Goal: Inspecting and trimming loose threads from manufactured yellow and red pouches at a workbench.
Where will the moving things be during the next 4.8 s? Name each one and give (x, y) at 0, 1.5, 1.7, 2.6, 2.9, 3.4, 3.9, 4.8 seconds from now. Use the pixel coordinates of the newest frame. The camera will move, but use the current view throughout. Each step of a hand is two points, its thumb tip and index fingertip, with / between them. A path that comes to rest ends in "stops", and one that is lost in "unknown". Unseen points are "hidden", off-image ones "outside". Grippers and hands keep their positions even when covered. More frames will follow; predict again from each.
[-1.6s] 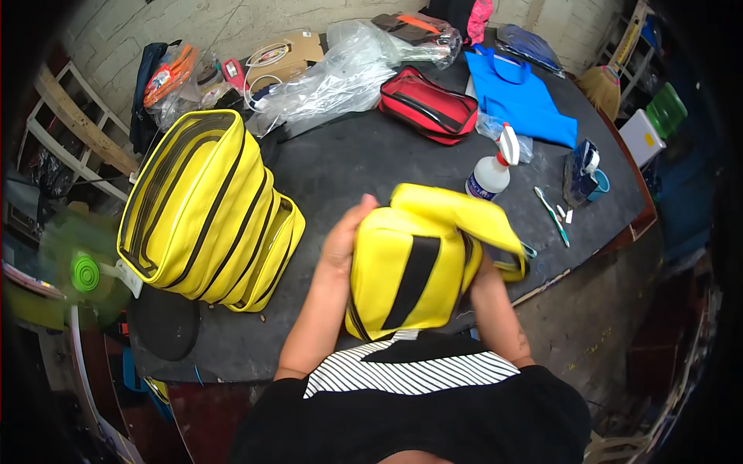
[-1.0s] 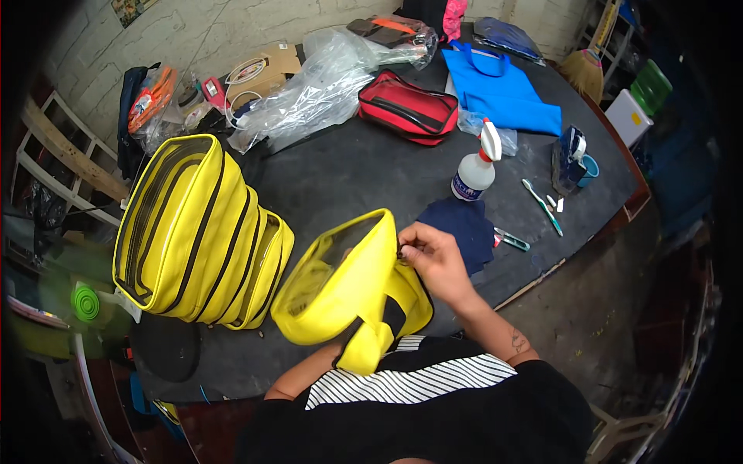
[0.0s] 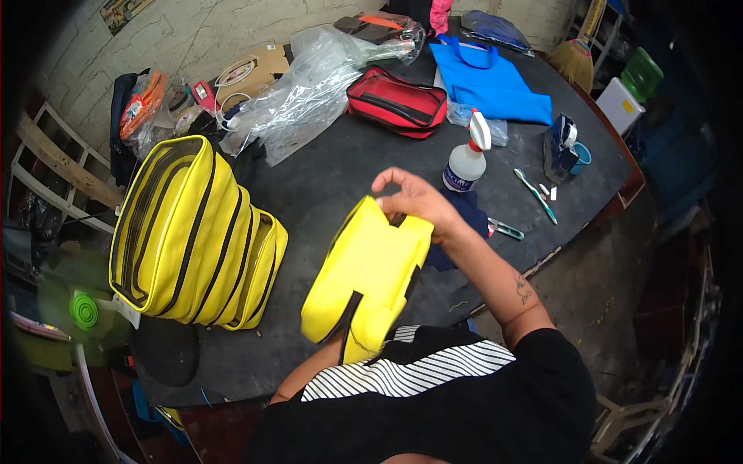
yellow pouch with black strap and clear lid: (365, 276) (412, 271) (437, 269) (393, 259) (352, 278) (382, 280) (381, 271) (370, 185)
left hand: (360, 312)/(375, 294) (357, 232)/(339, 229) (401, 250)/(380, 235) (314, 193)/(336, 198) (258, 246)/(278, 272) (332, 268)/(361, 267) (346, 248)/(376, 238) (304, 136)/(310, 119)
right hand: (377, 204)/(375, 189) (389, 222)/(371, 224) (387, 223)/(370, 224) (410, 198)/(396, 194) (386, 245)/(392, 213) (388, 211)/(388, 215) (387, 179)/(387, 195) (407, 90)/(409, 102)

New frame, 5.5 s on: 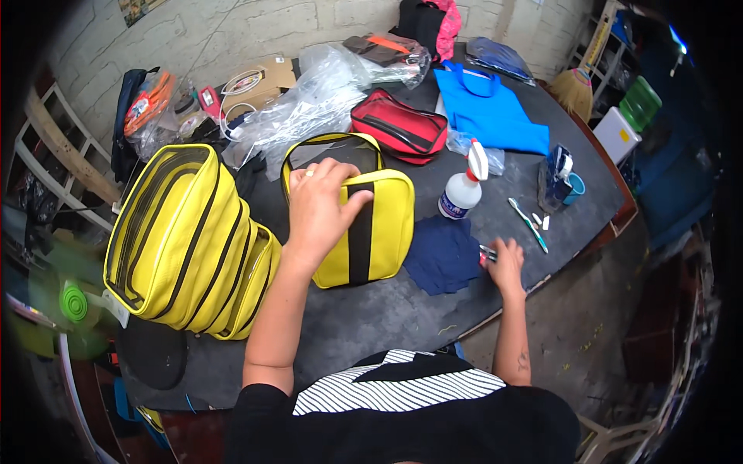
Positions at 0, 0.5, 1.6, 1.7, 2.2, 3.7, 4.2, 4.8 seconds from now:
yellow pouch with black strap and clear lid: (358, 220) (363, 214) (348, 212) (348, 212) (354, 209) (351, 222) (343, 230) (370, 293)
small metal thread snips: (488, 252) (464, 198) hidden hidden (417, 187) (396, 190) (376, 188) (375, 228)
left hand: (366, 194)/(352, 179) (379, 199)/(369, 188) (396, 212)/(384, 203) (397, 213)/(384, 204) (411, 220)/(401, 211) (347, 198)/(354, 192) (340, 195)/(347, 188) (348, 221)/(346, 225)
right hand: (489, 258)/(495, 248) (463, 200)/(461, 192) (415, 201)/(429, 187) (415, 202)/(430, 188) (423, 211)/(430, 185) (373, 196)/(380, 182) (364, 194)/(366, 180) (378, 235)/(381, 216)

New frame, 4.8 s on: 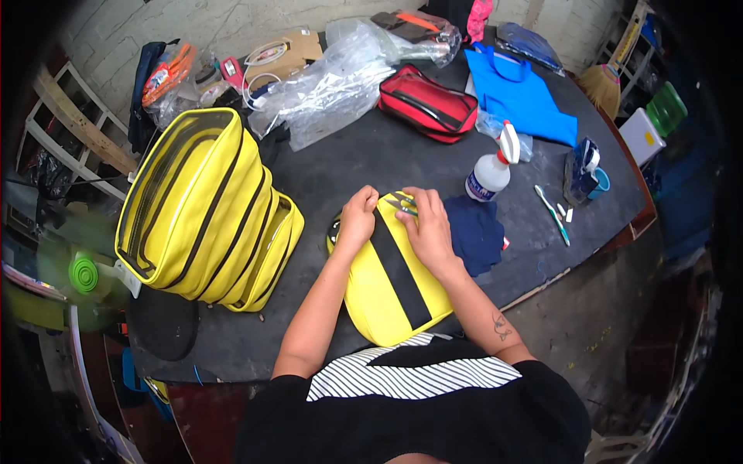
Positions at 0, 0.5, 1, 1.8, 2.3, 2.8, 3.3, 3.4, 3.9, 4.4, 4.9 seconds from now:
yellow pouch with black strap and clear lid: (391, 273) (389, 276) (386, 275) (386, 272) (394, 255) (399, 253) (394, 244) (393, 240) (411, 202) (436, 208) (409, 188)
small metal thread snips: (405, 205) (397, 210) (390, 212) (388, 208) (396, 198) (406, 189) (447, 162) (464, 150) (502, 138) (534, 162) (504, 125)
left hand: (372, 198)/(370, 201) (369, 204)/(372, 203) (366, 202)/(366, 204) (367, 198)/(364, 198) (380, 193)/(370, 158) (390, 191)/(379, 147) (389, 190)/(372, 140) (396, 188)/(377, 136) (384, 222)/(387, 190) (440, 292)/(441, 265) (467, 210)/(453, 189)
right hand: (403, 214)/(408, 194) (405, 220)/(406, 203) (401, 218)/(398, 205) (400, 216)/(397, 201) (423, 207)/(417, 197) (435, 202)/(429, 187) (456, 170)/(452, 153) (447, 167)/(447, 141) (469, 157)/(466, 128) (508, 170)/(498, 169) (487, 129)/(498, 110)

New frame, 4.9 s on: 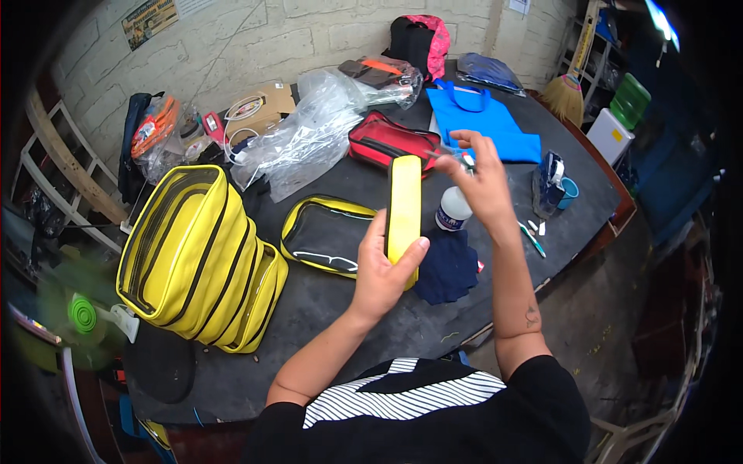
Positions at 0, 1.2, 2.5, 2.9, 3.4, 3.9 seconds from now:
yellow pouch with black strap and clear lid: (374, 226) (382, 222) (362, 223) (354, 225) (354, 229) (348, 237)
small metal thread snips: (455, 158) hidden (429, 197) (442, 202) (439, 202) (444, 206)
left hand: (426, 239)/(413, 222) (430, 239)/(418, 219) (397, 191)/(395, 193) (407, 197)/(402, 198) (411, 202)/(406, 200) (411, 209)/(408, 206)
right hand: (440, 164)/(448, 145) (442, 221)/(461, 220) (419, 194)/(431, 195) (427, 197)/(442, 199) (425, 200)/(440, 203) (425, 201)/(445, 206)

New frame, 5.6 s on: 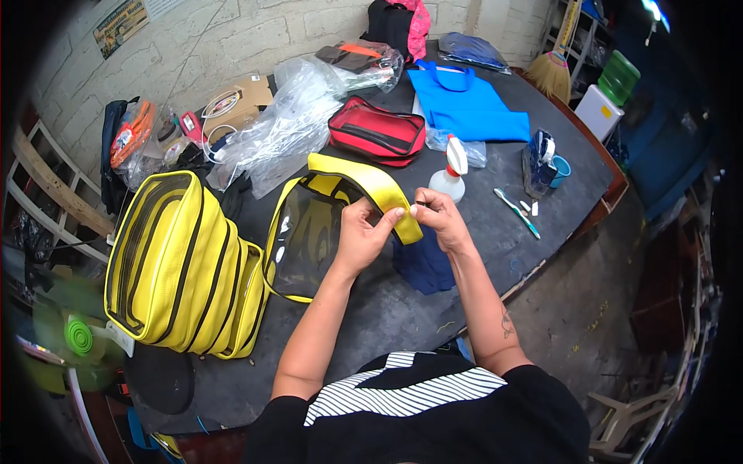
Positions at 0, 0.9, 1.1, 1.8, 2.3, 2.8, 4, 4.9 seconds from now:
yellow pouch with black strap and clear lid: (337, 215) (330, 211) (330, 211) (330, 212) (332, 212) (332, 212) (326, 169) (324, 169)
small metal thread snips: (423, 205) (428, 209) (428, 209) (428, 210) (430, 211) (431, 212) (398, 184) (367, 160)
left hand: (401, 212)/(400, 205) (397, 204)/(394, 197) (397, 204)/(394, 197) (397, 210)/(395, 200) (400, 208)/(397, 200) (402, 210)/(399, 203) (364, 156)/(363, 147) (347, 157)/(348, 155)
right hand: (410, 209)/(425, 216) (411, 207)/(425, 210) (412, 206)/(425, 210) (409, 210)/(422, 211) (415, 210)/(427, 214) (415, 212)/(428, 213) (364, 187)/(372, 176) (376, 169)/(377, 157)

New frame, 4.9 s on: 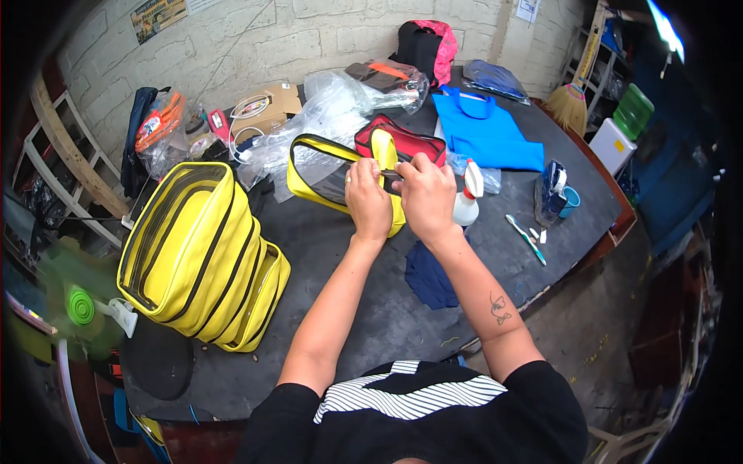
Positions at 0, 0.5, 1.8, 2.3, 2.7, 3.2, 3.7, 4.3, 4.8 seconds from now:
yellow pouch with black strap and clear lid: (351, 180) (355, 174) (360, 175) (391, 203) (376, 219) (383, 236) (354, 232) (371, 237) (348, 225)
small metal thread snips: (391, 175) (411, 164) (454, 155) (459, 172) (433, 207) (442, 227) (445, 226) (445, 237) (446, 247)
left hand: (373, 170)/(374, 169) (394, 181)/(365, 161) (409, 189)/(386, 156) (347, 198)/(366, 190) (341, 196)/(350, 196) (333, 213)/(345, 209) (301, 205)/(322, 203) (386, 236)/(388, 219) (368, 242)/(362, 235)
right hand: (399, 184)/(401, 173) (412, 175)/(417, 162) (438, 161)/(449, 150) (449, 169)/(445, 170) (412, 215)/(413, 210) (438, 205)/(418, 206) (428, 224)/(437, 220) (415, 262)/(418, 249) (372, 248)/(377, 227)

